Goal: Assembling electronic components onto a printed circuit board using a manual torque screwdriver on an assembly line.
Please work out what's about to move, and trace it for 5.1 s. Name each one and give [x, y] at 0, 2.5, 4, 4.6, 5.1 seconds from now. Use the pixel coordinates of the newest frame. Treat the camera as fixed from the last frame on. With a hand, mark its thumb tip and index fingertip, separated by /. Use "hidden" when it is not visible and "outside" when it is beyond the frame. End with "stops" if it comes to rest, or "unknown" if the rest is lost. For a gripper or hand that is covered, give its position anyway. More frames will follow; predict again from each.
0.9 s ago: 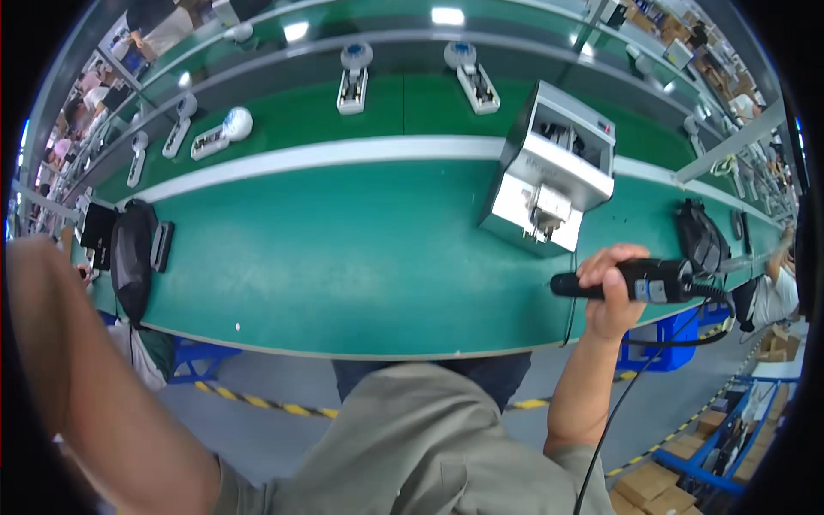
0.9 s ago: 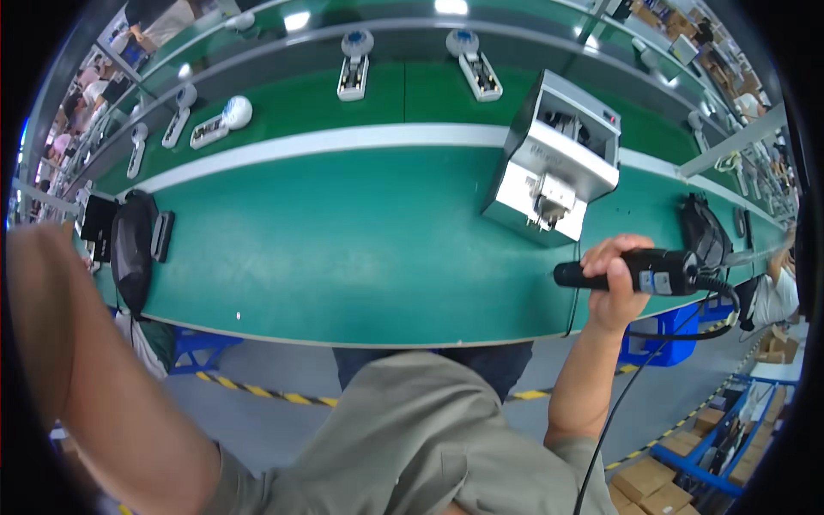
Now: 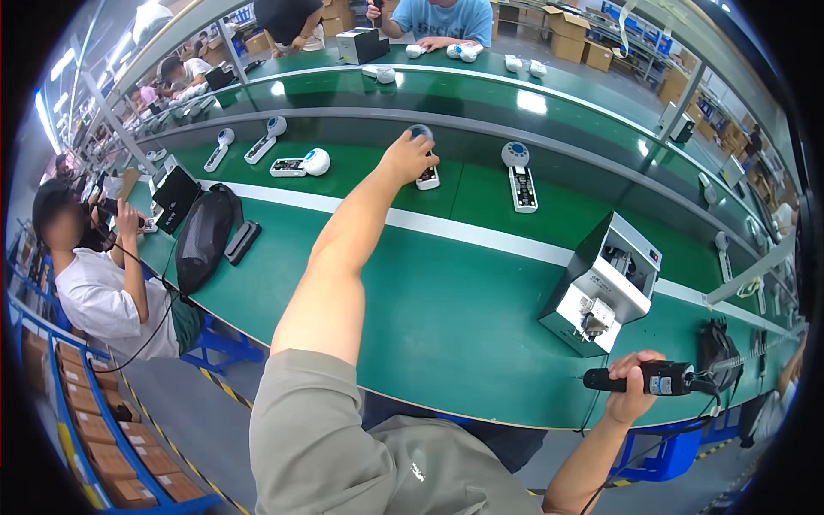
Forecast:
black electric screwdriver: [641, 379] [643, 370] [620, 348] [614, 342] [660, 351]
white handheld device with exposed circuit board: [425, 162] hidden [525, 360] stops
right hand: [633, 367]/[643, 354] [643, 371]/[649, 347] [619, 345]/[619, 317] [593, 337]/[604, 320] [667, 342]/[673, 315]

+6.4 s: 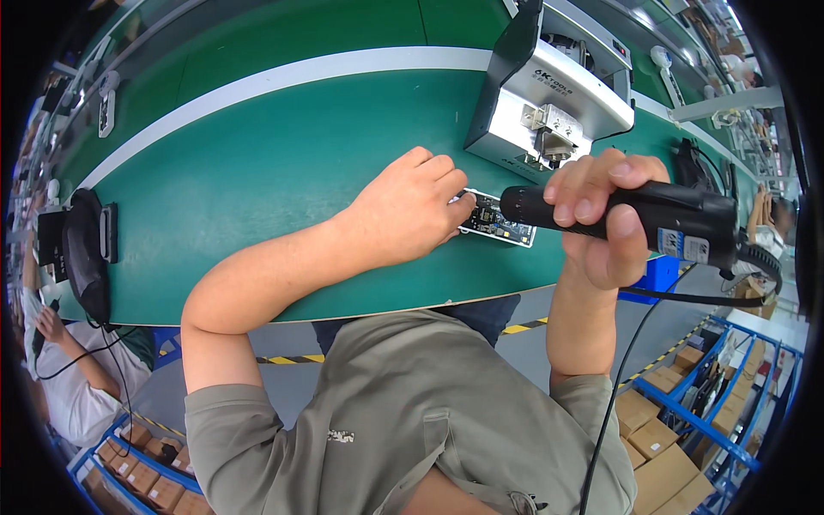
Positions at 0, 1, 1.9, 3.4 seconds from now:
black electric screwdriver: [622, 215] [665, 298] [667, 328] [691, 267]
left hand: [456, 221]/[459, 201] [478, 228]/[475, 221] [476, 244]/[468, 230] [448, 228]/[459, 205]
right hand: [624, 221]/[621, 166] [672, 350]/[702, 278] [653, 364]/[677, 302] [715, 278]/[718, 243]

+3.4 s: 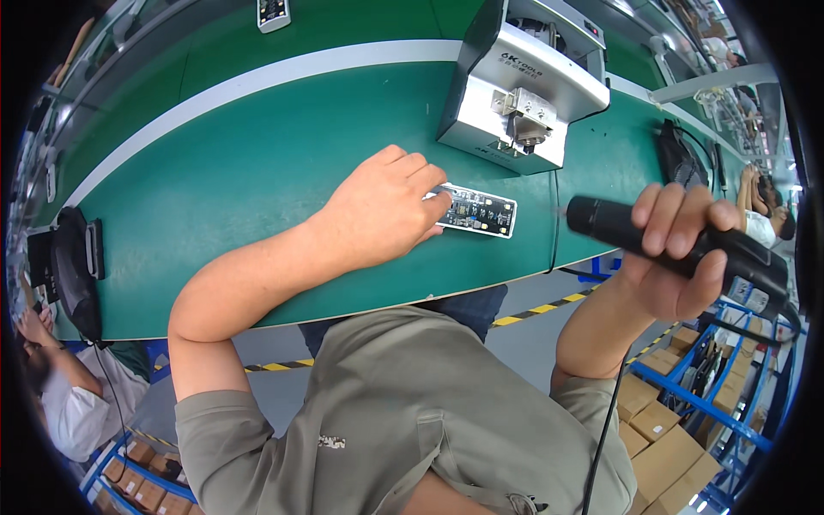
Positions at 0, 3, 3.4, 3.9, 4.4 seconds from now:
black electric screwdriver: [680, 245] [577, 219] [622, 235] [627, 218] [629, 213]
white handheld device with exposed circuit board: [440, 205] [440, 208] [436, 208] [382, 202] outside
left hand: [427, 221]/[437, 198] [438, 222]/[441, 198] [433, 222]/[443, 194] [368, 211]/[391, 168] [402, 4]/outside
right hand: [707, 255]/[708, 219] [523, 247]/[546, 188] [616, 246]/[632, 185] [617, 203]/[622, 177] [606, 204]/[615, 179]

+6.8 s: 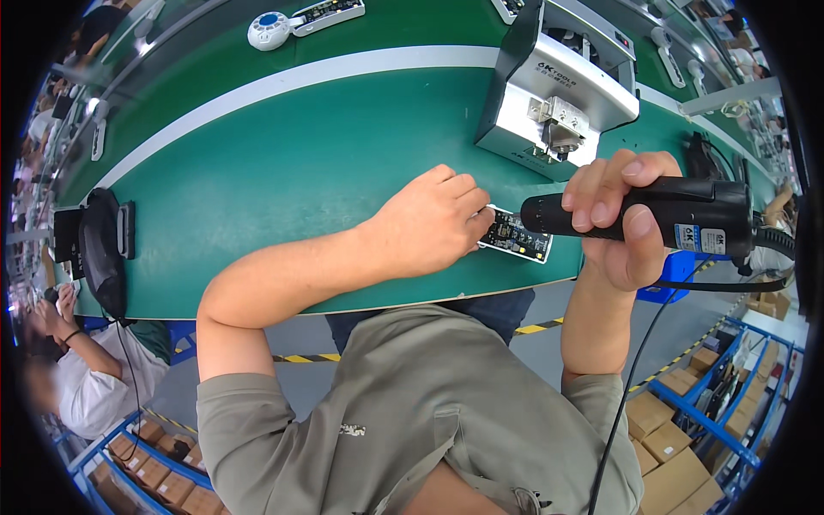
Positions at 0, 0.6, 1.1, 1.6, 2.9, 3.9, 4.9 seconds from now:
black electric screwdriver: [640, 214] [623, 197] [697, 200] [690, 192] [700, 234] [691, 176] [669, 263]
white handheld device with exposed circuit board: [482, 225] [482, 222] hidden hidden hidden [482, 228] [499, 218]
right hand: [636, 219]/[634, 168] [607, 207]/[603, 158] [711, 199]/[708, 158] [698, 178]/[690, 132] [702, 215]/[707, 187] [696, 156]/[700, 109] [673, 271]/[679, 226]

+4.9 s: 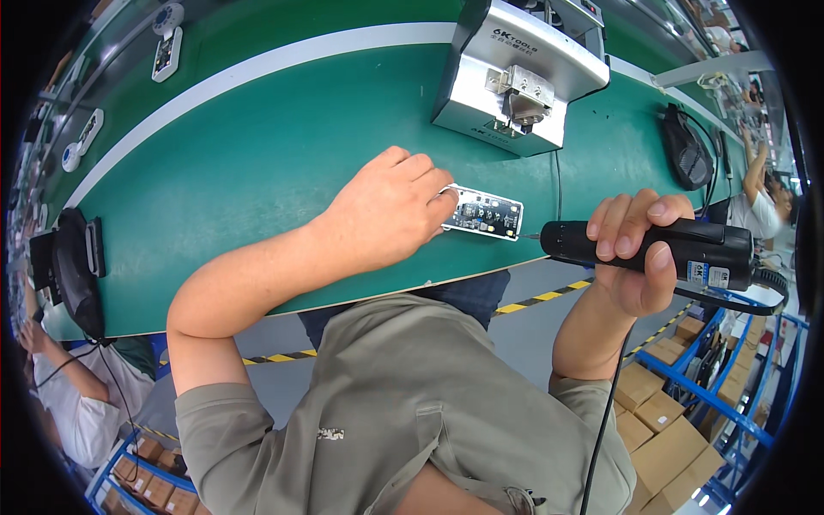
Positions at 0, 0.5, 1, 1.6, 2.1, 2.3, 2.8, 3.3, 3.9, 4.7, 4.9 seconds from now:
black electric screwdriver: [650, 248] [644, 256] [633, 270] [683, 183] [626, 210] [598, 225] [580, 239] [648, 246] [623, 212] stops
white handheld device with exposed circuit board: [448, 207] [449, 209] [450, 212] [441, 201] [444, 200] [443, 200] [447, 199] [448, 214] [101, 97] [74, 148] [74, 148]
right hand: [654, 257]/[660, 207] [651, 269]/[659, 219] [619, 290]/[633, 247] [700, 178]/[704, 135] [645, 217]/[637, 155] [601, 245]/[594, 178] [544, 265]/[553, 210] [667, 250]/[666, 201] [614, 201]/[616, 169] [596, 193]/[607, 165] [600, 193]/[610, 166]

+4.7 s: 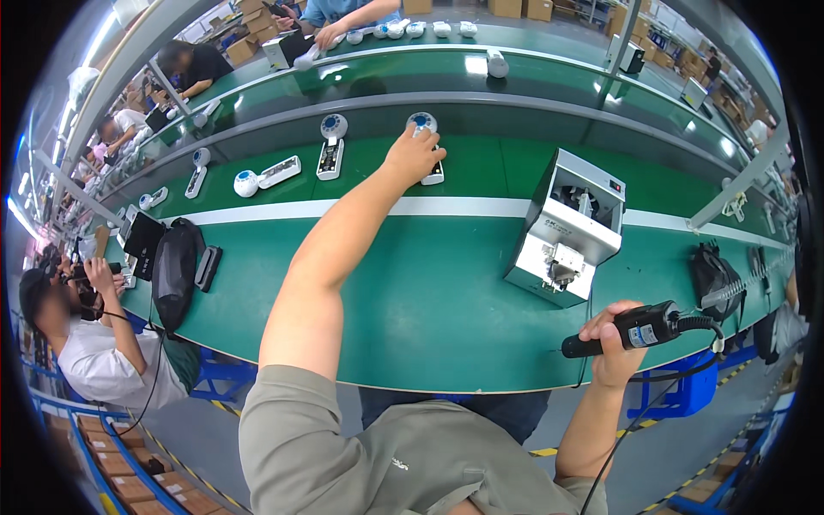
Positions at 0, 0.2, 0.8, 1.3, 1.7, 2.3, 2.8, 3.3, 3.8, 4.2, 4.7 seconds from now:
black electric screwdriver: [623, 332] [626, 332] [665, 320] [634, 275] [630, 318] [625, 314] [624, 311] [640, 291] [606, 305] [590, 302] [578, 284]
white handheld device with exposed circuit board: [427, 151] [428, 173] [496, 333] [500, 331] [502, 331] stops
left hand: [429, 157]/[436, 146] [437, 175]/[435, 170] [490, 342]/[497, 325] stops
right hand: [606, 322]/[617, 303] [610, 323]/[620, 304] [663, 303]/[667, 279] [613, 271]/[621, 250] [623, 313]/[628, 286] [611, 312]/[620, 296] [616, 311]/[614, 291] [648, 277]/[645, 260] [606, 301]/[601, 272] [583, 301]/[581, 274] [559, 290]/[561, 271]

